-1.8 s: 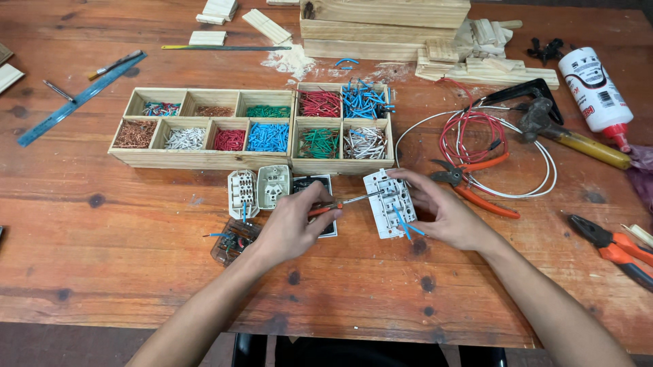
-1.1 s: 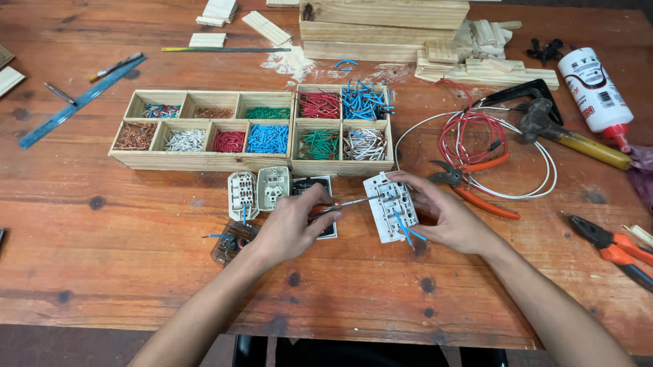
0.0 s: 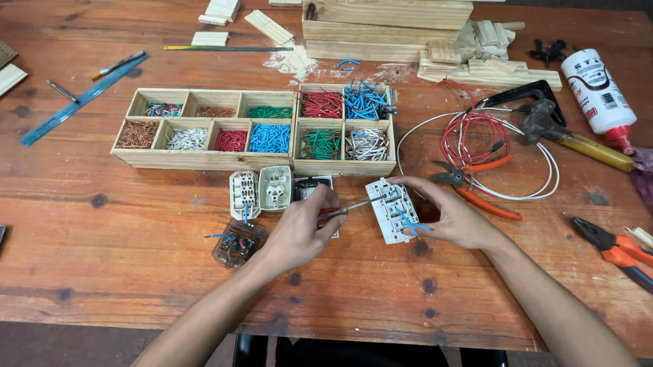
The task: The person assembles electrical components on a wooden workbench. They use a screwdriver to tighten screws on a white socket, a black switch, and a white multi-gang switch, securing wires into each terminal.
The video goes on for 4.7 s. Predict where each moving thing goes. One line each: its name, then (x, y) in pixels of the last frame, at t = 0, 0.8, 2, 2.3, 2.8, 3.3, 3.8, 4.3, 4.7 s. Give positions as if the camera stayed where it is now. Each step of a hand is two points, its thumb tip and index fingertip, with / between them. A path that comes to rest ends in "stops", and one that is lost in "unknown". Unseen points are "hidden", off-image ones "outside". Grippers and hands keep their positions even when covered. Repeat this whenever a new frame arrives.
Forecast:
orange-handled screwdriver: (345, 210) (345, 206) (345, 207) (340, 215) (340, 215) (341, 215) (335, 193) (332, 197) (332, 200)
short blue wire piece: (409, 224) (410, 227) (412, 224) (398, 239) stops
short white wire piece: hidden hidden hidden hidden hidden (386, 197) (368, 129) (355, 130) (354, 137)
left hand: (340, 220)/(335, 205) (341, 210)/(337, 206) (342, 215)/(336, 205) (333, 203)/(322, 222) (334, 207)/(326, 216) (334, 207)/(327, 216) (327, 197)/(323, 193) (325, 199)/(320, 196) (323, 202)/(319, 199)
right hand: (401, 233)/(388, 179) (400, 234)/(389, 180) (402, 234)/(390, 179) (399, 242)/(384, 191) (412, 217)/(396, 184) (386, 202)/(382, 197) (376, 131)/(369, 122) (363, 130)/(360, 125) (356, 135)/(360, 132)

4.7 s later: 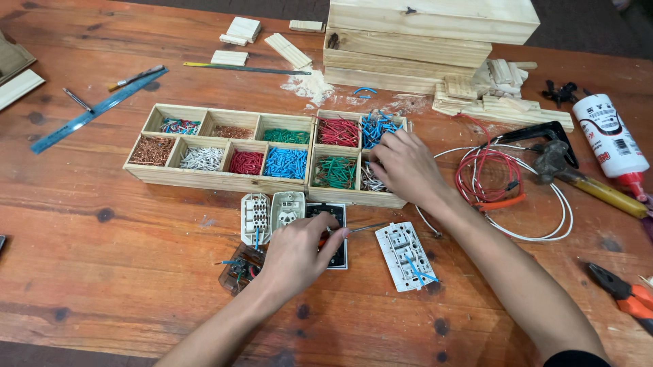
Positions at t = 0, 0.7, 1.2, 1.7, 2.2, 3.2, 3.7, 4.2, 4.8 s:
orange-handled screwdriver: (349, 231) (349, 227) (356, 252) (360, 262) (365, 256) (363, 257) (365, 257) stops
white multi-gang switch: (405, 256) (405, 256) (405, 256) (406, 256) (412, 251) (411, 251) (414, 247) stops
left hand: (340, 233)/(334, 230) (339, 230)/(337, 224) (347, 257)/(347, 245) (358, 267)/(345, 260) (363, 262)/(351, 257) (358, 264)/(349, 260) (368, 263)/(356, 255) (365, 254)/(358, 254) (364, 262)/(361, 246)
right hand: (372, 165)/(377, 162) (402, 183)/(399, 176) (431, 277)/(418, 223) (417, 277)/(405, 226) (422, 271)/(413, 218) (420, 274)/(415, 220) (423, 267)/(419, 215) (421, 275)/(418, 215) (423, 275)/(420, 215)

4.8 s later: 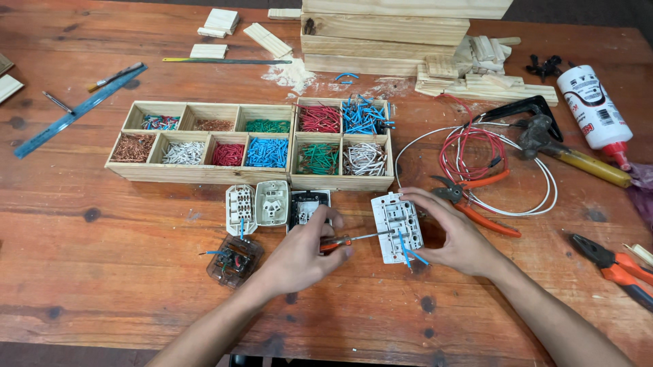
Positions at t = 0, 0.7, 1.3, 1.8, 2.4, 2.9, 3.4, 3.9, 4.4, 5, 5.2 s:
orange-handled screwdriver: (349, 240) (352, 235) (352, 236) (351, 238) (348, 239) (349, 237) (345, 239) (340, 236) (345, 240) (341, 233) (336, 225)
white multi-gang switch: (397, 228) (399, 226) (399, 226) (398, 228) (398, 229) (397, 228) (395, 232) (391, 241) stops
short blue wire piece: (405, 251) (406, 249) (404, 249) (403, 251) (401, 249) (400, 247) (395, 251) (392, 258) (392, 257) (386, 195) (381, 154)
left hand: (344, 245)/(341, 230) (345, 240)/(342, 240) (348, 234)/(345, 241) (346, 234)/(341, 243) (346, 243)/(342, 227) (345, 243)/(341, 231) (340, 231)/(336, 241) (333, 232)/(330, 239) (341, 239)/(336, 240) (339, 233)/(334, 234) (331, 225)/(327, 225)
right hand: (404, 254)/(399, 195) (407, 252)/(402, 194) (406, 253)/(403, 195) (406, 254)/(401, 196) (406, 255)/(400, 197) (404, 255)/(400, 196) (404, 257)/(397, 199) (410, 264)/(399, 209) (394, 246)/(389, 243) (391, 205)/(384, 199) (389, 160)/(381, 150)

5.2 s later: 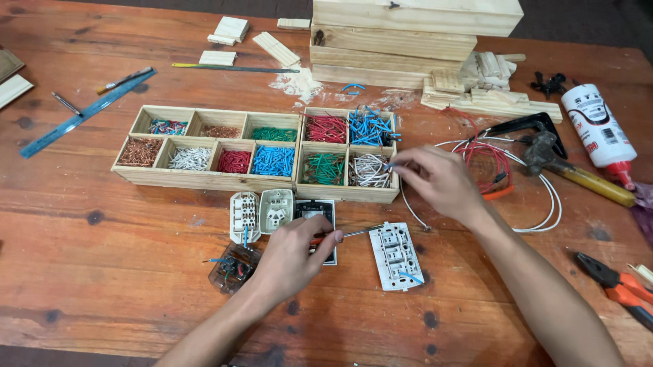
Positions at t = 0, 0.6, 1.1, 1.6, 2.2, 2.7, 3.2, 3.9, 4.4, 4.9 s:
orange-handled screwdriver: (342, 236) (336, 237) (337, 237) (334, 230) (346, 257) (347, 262) (349, 260) stops
white multi-gang switch: (396, 256) (396, 256) (396, 256) (396, 256) (395, 256) (399, 249) (402, 244) stops
left hand: (337, 235)/(333, 235) (334, 236)/(325, 239) (336, 235)/(327, 239) (329, 231)/(327, 228) (335, 264)/(336, 253) (336, 268)/(336, 259) (342, 265)/(344, 257) (342, 265)/(342, 249) (345, 267)/(348, 242) (341, 253)/(344, 252)
right hand: (397, 172)/(389, 163) (383, 133)/(388, 130) (373, 136)/(365, 133) (384, 147)/(377, 141) (405, 282)/(398, 226) (401, 278)/(398, 221) (405, 271)/(406, 213) (404, 269)/(410, 213) stops

